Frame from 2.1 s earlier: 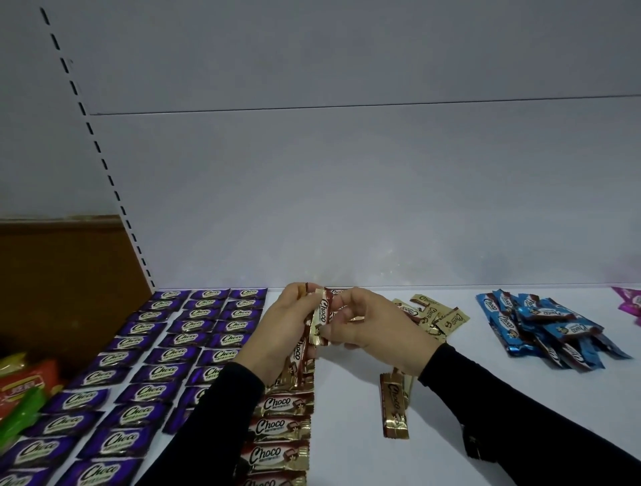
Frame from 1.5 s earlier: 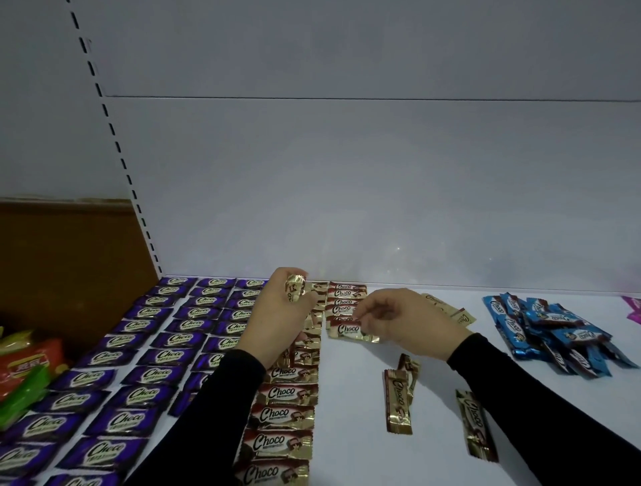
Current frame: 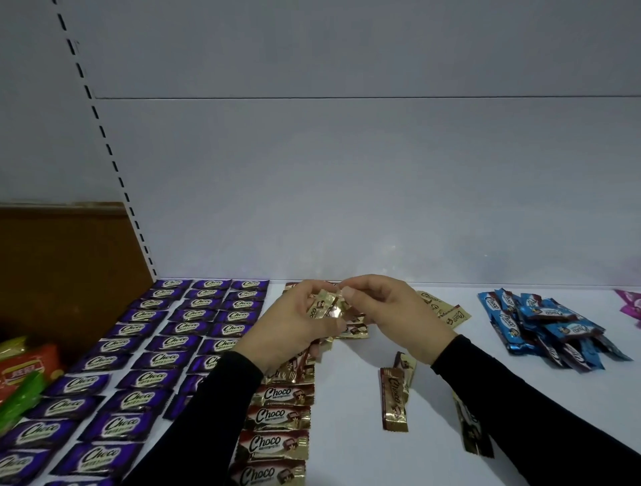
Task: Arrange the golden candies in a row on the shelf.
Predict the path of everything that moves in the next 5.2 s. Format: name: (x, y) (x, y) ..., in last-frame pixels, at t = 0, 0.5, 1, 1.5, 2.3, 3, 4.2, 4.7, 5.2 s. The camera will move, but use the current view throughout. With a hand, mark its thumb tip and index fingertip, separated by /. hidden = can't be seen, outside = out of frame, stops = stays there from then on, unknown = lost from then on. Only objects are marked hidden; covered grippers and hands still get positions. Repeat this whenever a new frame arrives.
gold and red Choco candy: (333, 306) (343, 297) (346, 307) (343, 344) stops
gold Choco candy: hidden hidden hidden hidden hidden (343, 304) (345, 358) stops
handful of gold candies: (317, 309) (308, 296) (306, 297) (290, 309) (294, 309) (300, 341) (290, 309) (292, 309) (299, 309)
left hand: (346, 321)/(340, 291) (333, 301)/(330, 282) (329, 300)/(328, 283) (300, 287)/(305, 279) (303, 296)/(311, 280) (337, 309)/(333, 298) (296, 286)/(304, 284) (297, 287)/(304, 285) (307, 290)/(312, 285)
right hand: (343, 292)/(337, 290) (359, 290)/(361, 284) (345, 315)/(337, 296) (342, 348)/(338, 332) (342, 343)/(337, 338) (355, 296)/(354, 301) (346, 362)/(346, 347) (342, 364)/(344, 347) (345, 360)/(343, 349)

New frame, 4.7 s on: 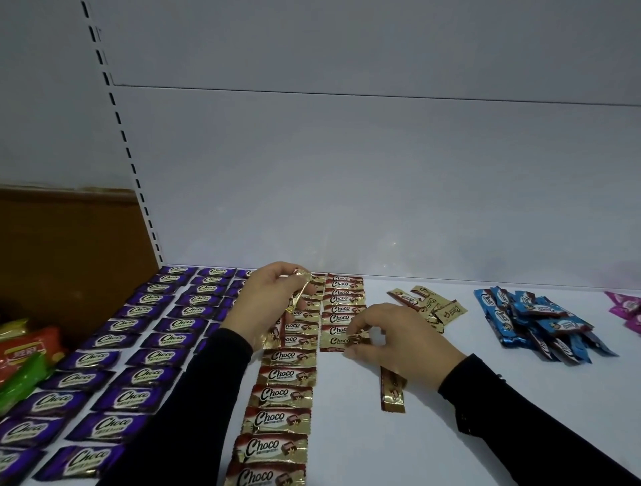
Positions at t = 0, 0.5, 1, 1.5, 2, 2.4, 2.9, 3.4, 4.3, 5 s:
gold Choco candy: hidden hidden (347, 311) (351, 305) (345, 309) (348, 308) (346, 357) stops
gold and red Choco candy: hidden hidden hidden hidden hidden hidden (275, 334) (275, 334) (285, 333) (348, 339)
handful of gold candies: (296, 297) (304, 297) (285, 351) (284, 351) (287, 346) (289, 345) hidden hidden hidden hidden
left hand: (303, 275)/(309, 274) (312, 278)/(316, 274) (338, 320)/(350, 303) (339, 313)/(339, 305) (339, 298)/(339, 300) (335, 295)/(333, 299) (301, 270)/(307, 277) (302, 268)/(307, 276) (302, 272)/(309, 275) (334, 301)/(344, 303)
right hand: (343, 350)/(345, 334) (346, 345)/(344, 335) (353, 301)/(352, 292) (360, 288)/(360, 280) (349, 310)/(346, 294) (348, 323)/(349, 305) (347, 366)/(348, 349) (347, 367)/(348, 350) (357, 319)/(359, 321) (380, 361)/(374, 346)

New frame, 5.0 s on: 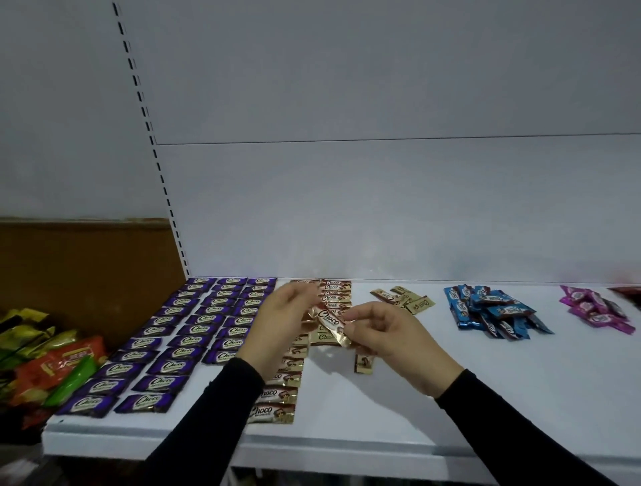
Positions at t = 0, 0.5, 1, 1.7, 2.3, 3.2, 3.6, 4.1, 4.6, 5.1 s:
gold and red Choco candy: (333, 325) (337, 337) (331, 342) (332, 342) (331, 343) (324, 346) stops
shiny gold candy bar: (364, 361) (364, 361) (364, 361) (364, 361) (364, 361) (364, 361) (389, 376) (394, 370) (403, 352) hidden
gold candy bar: (385, 351) (385, 351) (385, 351) (385, 351) (385, 351) (385, 351) (394, 352) (407, 353) hidden hidden
gold and red candy bar: (412, 365) (412, 365) (412, 365) (412, 365) (412, 365) (412, 365) (425, 363) (443, 337) (446, 336) (409, 337)
left hand: (314, 290)/(322, 292) (315, 328)/(319, 325) (274, 346)/(266, 325) (282, 348)/(268, 321) (284, 352)/(271, 326) (397, 362)/(378, 357) (407, 368)/(392, 354) (417, 368)/(405, 366) (425, 334)/(417, 341) (399, 315)/(407, 321)
right hand: (345, 329)/(341, 319) (334, 350)/(334, 336) (329, 346)/(325, 338) (332, 345)/(327, 345) (330, 345)/(326, 344) (416, 340)/(412, 332) (417, 371)/(416, 345) (435, 329)/(438, 316) (442, 332)/(441, 319) (411, 296)/(405, 291)

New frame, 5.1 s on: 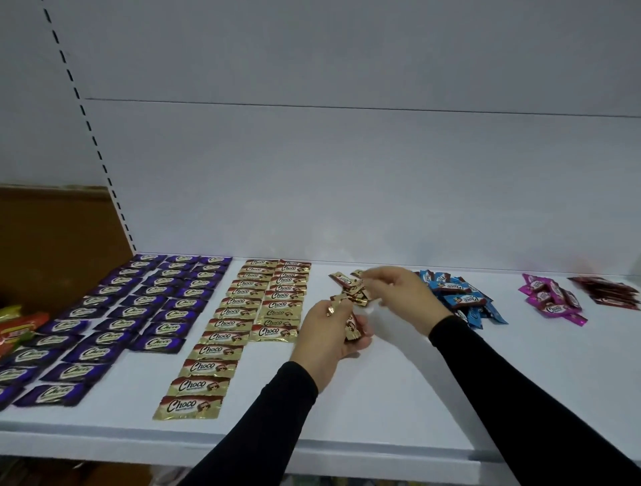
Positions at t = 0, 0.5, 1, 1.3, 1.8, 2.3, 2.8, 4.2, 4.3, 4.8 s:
gold and red Choco candy: hidden hidden hidden hidden hidden hidden hidden (272, 336) (267, 335) (260, 355)
gold and red candy bar: (352, 327) (342, 325) (328, 341) (325, 349) (327, 356) hidden hidden hidden hidden hidden
bunch of gold candies: (354, 288) (337, 299) (377, 351) (382, 349) (375, 333) (356, 316) (338, 320) (250, 312) (213, 305) (187, 278)
left hand: (348, 302)/(355, 309) (338, 301)/(345, 306) (325, 324)/(329, 328) (321, 336)/(325, 332) (322, 342)/(328, 335) (355, 310)/(360, 313) (341, 308)/(337, 303) (255, 304)/(251, 297) (219, 297)/(214, 291) (183, 267)/(181, 265)
right hand: (363, 282)/(359, 276) (343, 311)/(341, 300) (363, 333)/(373, 301) (357, 356)/(384, 332) (356, 338)/(356, 315) (357, 307)/(341, 307) (367, 299)/(357, 308) (278, 313)/(277, 320) (283, 318)/(283, 319) (267, 373)/(263, 366)

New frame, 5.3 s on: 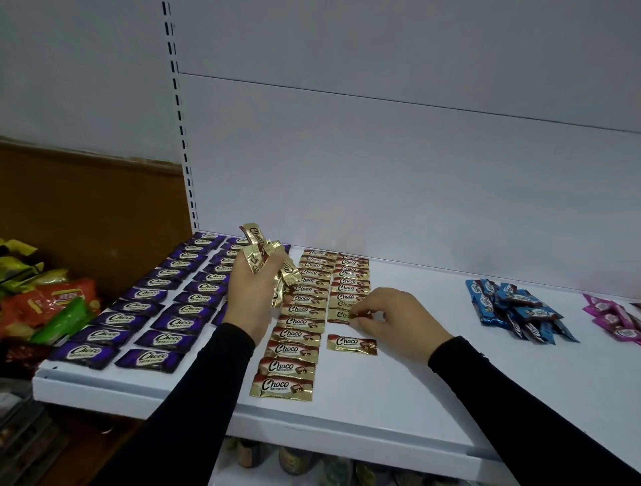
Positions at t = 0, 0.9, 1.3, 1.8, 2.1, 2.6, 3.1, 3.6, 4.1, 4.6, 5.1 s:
gold and red Choco candy: (352, 345) (352, 345) (352, 345) (352, 345) (352, 345) (352, 345) (352, 345) (351, 343) (347, 330) stops
bunch of gold candies: (267, 261) (265, 262) (266, 262) (266, 261) (266, 262) (267, 263) (266, 263) (266, 262) (267, 263) (278, 271) (300, 306)
left hand: (281, 248)/(277, 246) (280, 250)/(276, 247) (280, 249)/(277, 248) (278, 250)/(277, 248) (280, 250)/(278, 249) (280, 251)/(278, 249) (280, 250)/(278, 248) (280, 251)/(278, 248) (280, 253)/(276, 248) (296, 259)/(291, 256) (326, 291)/(327, 286)
right hand: (351, 319)/(349, 311) (365, 303)/(355, 302) (356, 309)/(350, 305) (360, 294)/(349, 295) (352, 300)/(349, 297) (346, 328)/(351, 322) (348, 316)/(349, 308) (348, 348)/(350, 334) (348, 330)/(346, 324) (352, 314)/(355, 311) (334, 313)/(335, 301)

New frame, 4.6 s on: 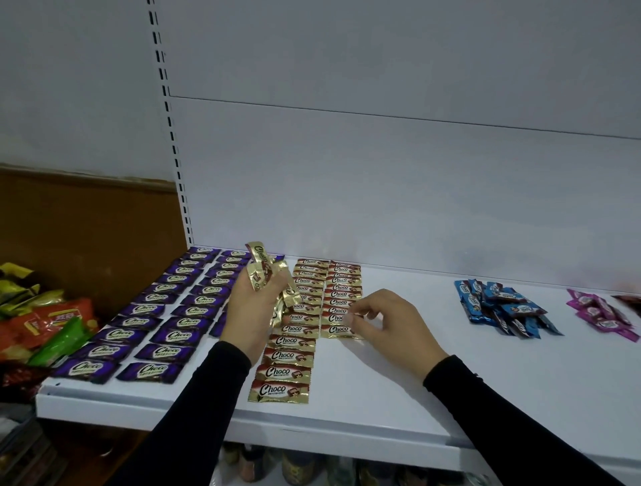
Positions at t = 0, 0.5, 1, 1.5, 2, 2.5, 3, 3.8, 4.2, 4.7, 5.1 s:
gold and red Choco candy: hidden (323, 311) (350, 367) (358, 370) (347, 370) (341, 346) (338, 344) stops
gold Choco candy: hidden hidden (233, 272) (234, 274) (235, 276) (235, 276) (247, 277) (343, 357) stops
bunch of gold candies: (271, 280) (294, 311) (245, 302) (246, 306) (246, 307) (246, 308) (252, 311) (240, 321) (239, 319) (240, 319) (248, 318)
left hand: (288, 268)/(284, 264) (318, 296)/(318, 292) (257, 281)/(255, 281) (257, 285)/(252, 284) (257, 286)/(252, 284) (258, 286)/(253, 286) (269, 291)/(264, 288) (258, 298)/(253, 297) (255, 296)/(250, 296) (256, 296)/(252, 297) (265, 294)/(265, 291)
right hand: (344, 318)/(347, 315) (326, 317)/(326, 305) (366, 364)/(358, 346) (361, 355)/(356, 350) (349, 370)/(347, 360) (342, 344)/(339, 333) (345, 328)/(343, 318) (346, 349)/(337, 345) (340, 348)/(335, 342) (347, 354)/(345, 354) (343, 357)/(342, 352)

